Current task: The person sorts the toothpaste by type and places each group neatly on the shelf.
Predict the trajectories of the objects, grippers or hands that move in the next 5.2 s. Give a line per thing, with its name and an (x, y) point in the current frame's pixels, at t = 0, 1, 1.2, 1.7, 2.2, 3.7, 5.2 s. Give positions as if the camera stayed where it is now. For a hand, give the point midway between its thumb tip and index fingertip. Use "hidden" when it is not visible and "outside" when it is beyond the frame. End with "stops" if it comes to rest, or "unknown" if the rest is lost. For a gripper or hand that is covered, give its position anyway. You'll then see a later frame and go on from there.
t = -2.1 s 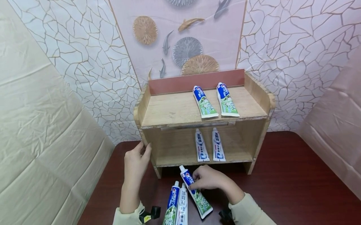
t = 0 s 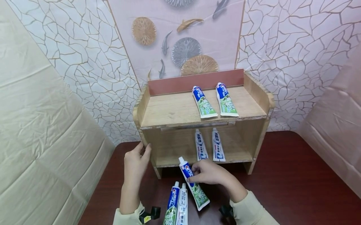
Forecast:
blue and green toothpaste tube: (194, 185) (194, 178) (193, 175) (192, 168) (192, 160) (186, 143) (179, 102)
right hand: (197, 178) (195, 173) (194, 171) (192, 164) (192, 157) (184, 138) (179, 97)

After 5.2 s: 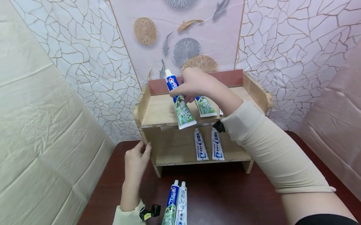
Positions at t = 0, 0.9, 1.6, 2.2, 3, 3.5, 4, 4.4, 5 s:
right hand: (180, 97) (183, 99) (182, 96) (182, 107) (189, 132) (194, 147) (189, 160) (183, 171) (191, 195)

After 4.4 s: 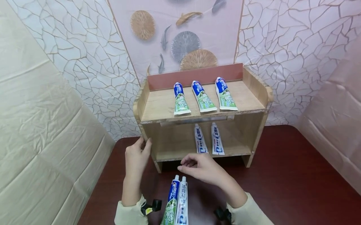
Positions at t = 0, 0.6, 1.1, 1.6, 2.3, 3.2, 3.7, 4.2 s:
white toothpaste tube: (183, 201) (183, 201) (183, 201) (191, 199) (192, 197) (192, 193) (190, 188) (189, 183)
right hand: (184, 166) (192, 190) (188, 190) (190, 188) (192, 187) (191, 184) (191, 178) (192, 172)

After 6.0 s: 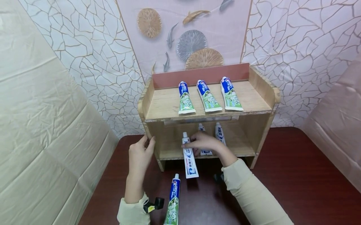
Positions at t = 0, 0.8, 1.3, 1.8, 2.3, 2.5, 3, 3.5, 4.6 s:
white toothpaste tube: (189, 156) (189, 145) (187, 142) stops
right hand: (189, 148) (189, 136) (187, 134) (186, 124) (188, 129) (188, 131) (188, 128) (190, 138) (183, 185)

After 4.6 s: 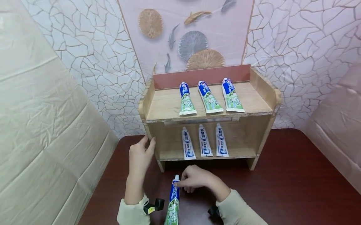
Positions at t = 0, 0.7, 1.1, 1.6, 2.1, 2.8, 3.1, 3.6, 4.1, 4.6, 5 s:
blue and green toothpaste tube: (174, 201) (183, 201) (185, 201) (183, 197) (182, 189) (181, 175) (179, 167) (178, 164) (176, 159) (171, 152) (167, 141)
right hand: (184, 186) (183, 194) (184, 194) (186, 186) (187, 179) (184, 168) (182, 162) (180, 158) (177, 153) (173, 146) (168, 134)

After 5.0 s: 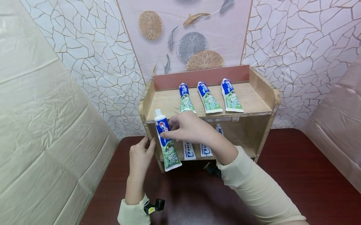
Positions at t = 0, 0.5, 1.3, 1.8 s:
blue and green toothpaste tube: (166, 141) (163, 119) (163, 104) (163, 103)
right hand: (168, 134) (165, 113) (168, 92) (169, 94)

